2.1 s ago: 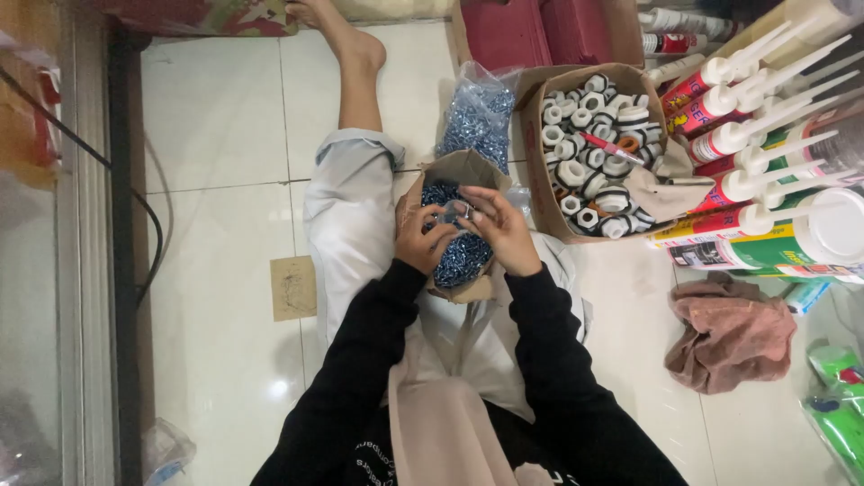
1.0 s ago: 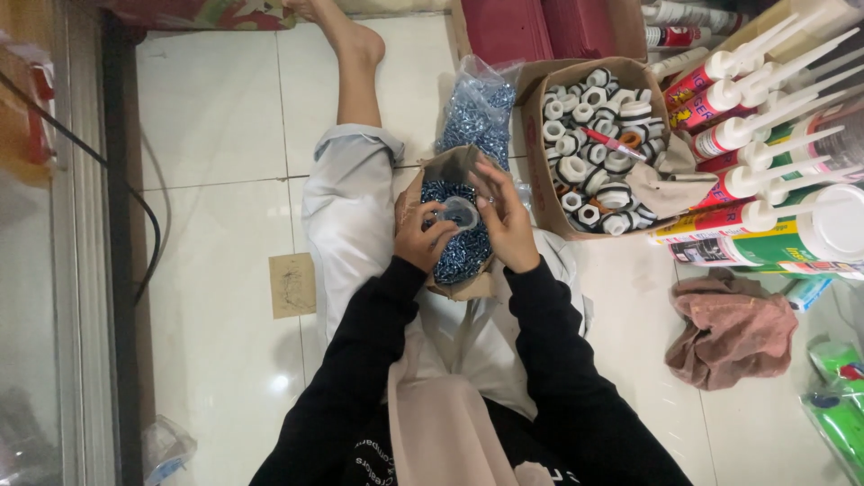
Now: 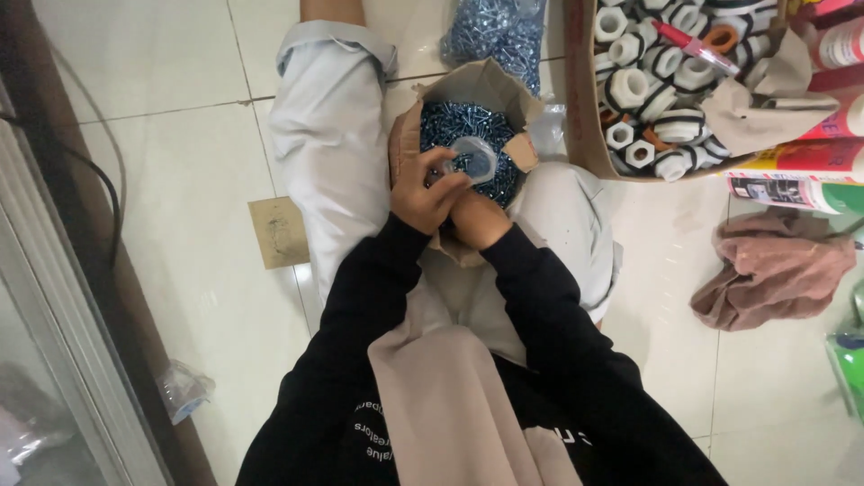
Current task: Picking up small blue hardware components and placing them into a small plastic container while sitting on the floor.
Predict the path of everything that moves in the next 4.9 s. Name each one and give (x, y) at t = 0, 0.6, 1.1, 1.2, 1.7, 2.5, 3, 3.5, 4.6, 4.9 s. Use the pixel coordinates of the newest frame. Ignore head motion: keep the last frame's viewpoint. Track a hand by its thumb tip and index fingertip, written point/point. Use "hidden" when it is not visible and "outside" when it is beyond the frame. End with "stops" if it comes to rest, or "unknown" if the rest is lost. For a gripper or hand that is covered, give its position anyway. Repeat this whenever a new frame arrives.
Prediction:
handful of blue screws: hidden hidden (466, 221) (480, 220) (506, 190) (525, 173) (518, 156) (510, 175) stops
right hand: (449, 220)/(450, 206) (425, 224)/(438, 203) (461, 224)/(454, 218) (476, 214)/(467, 210) (509, 179)/(490, 164) (491, 165)/(503, 157) (512, 161)/(508, 131) (494, 166)/(486, 154) (505, 170)/(497, 142) (511, 167)/(499, 132)

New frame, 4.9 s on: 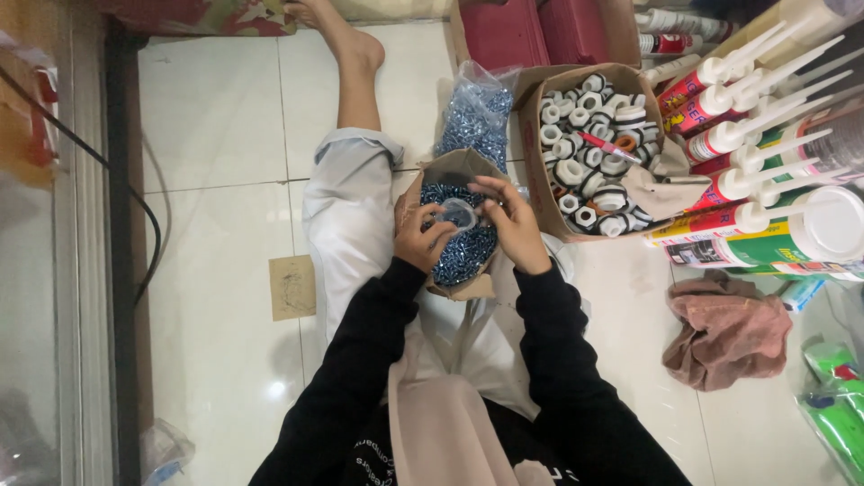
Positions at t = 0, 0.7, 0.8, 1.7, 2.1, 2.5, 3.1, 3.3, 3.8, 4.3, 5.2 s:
handful of blue screws: hidden hidden hidden hidden hidden hidden (451, 265) (463, 258) (486, 244) (487, 216) (494, 212)
right hand: (488, 201)/(478, 177) (483, 198)/(475, 180) (483, 200)/(474, 181) (465, 265)/(459, 253) (454, 283)/(449, 263) (443, 286)/(447, 272) (443, 278)/(439, 268) (460, 264)/(453, 258) (488, 230)/(476, 230) (471, 209)/(462, 195) (494, 214)/(489, 198)

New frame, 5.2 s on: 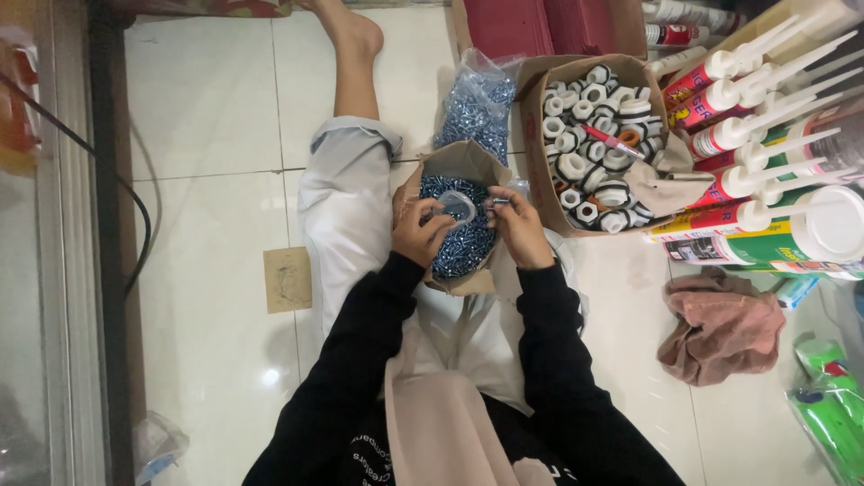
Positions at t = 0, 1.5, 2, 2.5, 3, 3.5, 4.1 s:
left hand: (453, 220)/(451, 221) (454, 219)/(452, 221) (453, 220)/(451, 221) (453, 221)/(451, 222) (453, 220)/(451, 221) (454, 217)/(453, 217) (444, 203)/(435, 178)
right hand: (496, 206)/(492, 190) (477, 191)/(477, 185) (481, 197)/(477, 179) (486, 200)/(474, 174) (482, 201)/(465, 177) (474, 203)/(466, 170) (429, 252)/(429, 234)

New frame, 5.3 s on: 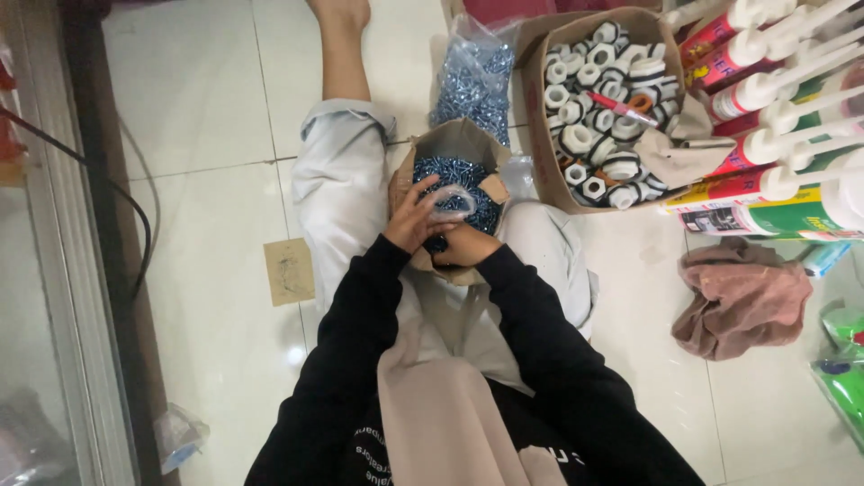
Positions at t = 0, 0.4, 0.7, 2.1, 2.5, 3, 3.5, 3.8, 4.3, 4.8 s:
handful of blue screws: hidden (464, 244) (467, 246) (488, 226) (480, 220) (479, 217) (494, 221) (490, 215) (494, 218) (495, 224)
left hand: (431, 202)/(436, 177) (422, 211)/(422, 182) (427, 227)/(445, 199) (447, 219)/(454, 220) stops
right hand: (430, 262)/(434, 240) (458, 239)/(448, 234) (471, 229)/(455, 232) (490, 213)/(475, 203) (458, 214)/(453, 190) (455, 211)/(451, 188) (491, 205)/(483, 197) (478, 203)/(474, 197) (506, 206)/(498, 190) (495, 199)/(480, 194)

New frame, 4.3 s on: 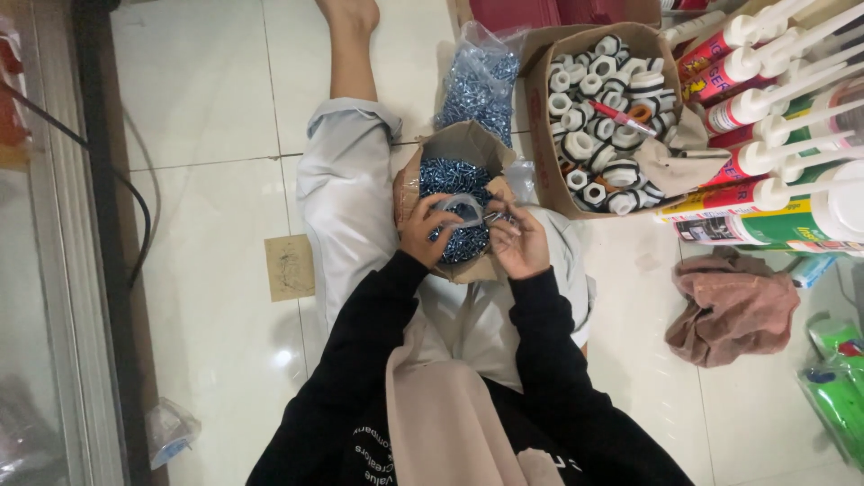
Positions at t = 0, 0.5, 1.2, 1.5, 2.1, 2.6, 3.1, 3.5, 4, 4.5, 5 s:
right hand: (510, 207)/(502, 192) (500, 200)/(485, 194) (488, 200)/(471, 184) (496, 200)/(482, 184) (494, 196)/(478, 185) (507, 192)/(488, 198) (485, 196)/(471, 182) (491, 201)/(484, 177) (499, 206)/(492, 174) (485, 199)/(467, 181) (489, 198)/(471, 181)

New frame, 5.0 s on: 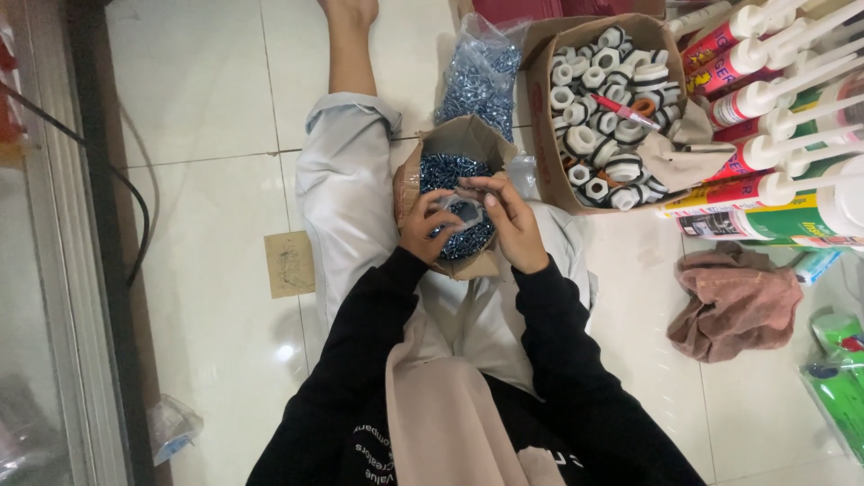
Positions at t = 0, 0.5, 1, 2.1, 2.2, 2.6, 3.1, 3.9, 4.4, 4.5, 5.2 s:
handful of blue screws: hidden hidden hidden (466, 239) (475, 241) (489, 211) (491, 201) (475, 204) (473, 206) (471, 205) (481, 193)
left hand: (462, 225)/(461, 222) (454, 211)/(455, 212) (450, 209)/(457, 211) (449, 213)/(450, 214) (449, 213)/(449, 215) (455, 217)/(454, 218) stops
right hand: (489, 194)/(471, 178) (471, 233)/(460, 226) (434, 247)/(439, 245) (462, 237)/(452, 232) (474, 222)/(460, 223) (474, 205)/(465, 195) (493, 198)/(475, 174) (470, 198)/(449, 185) (465, 206)/(458, 201) (460, 206)/(453, 204) (479, 200)/(478, 176)

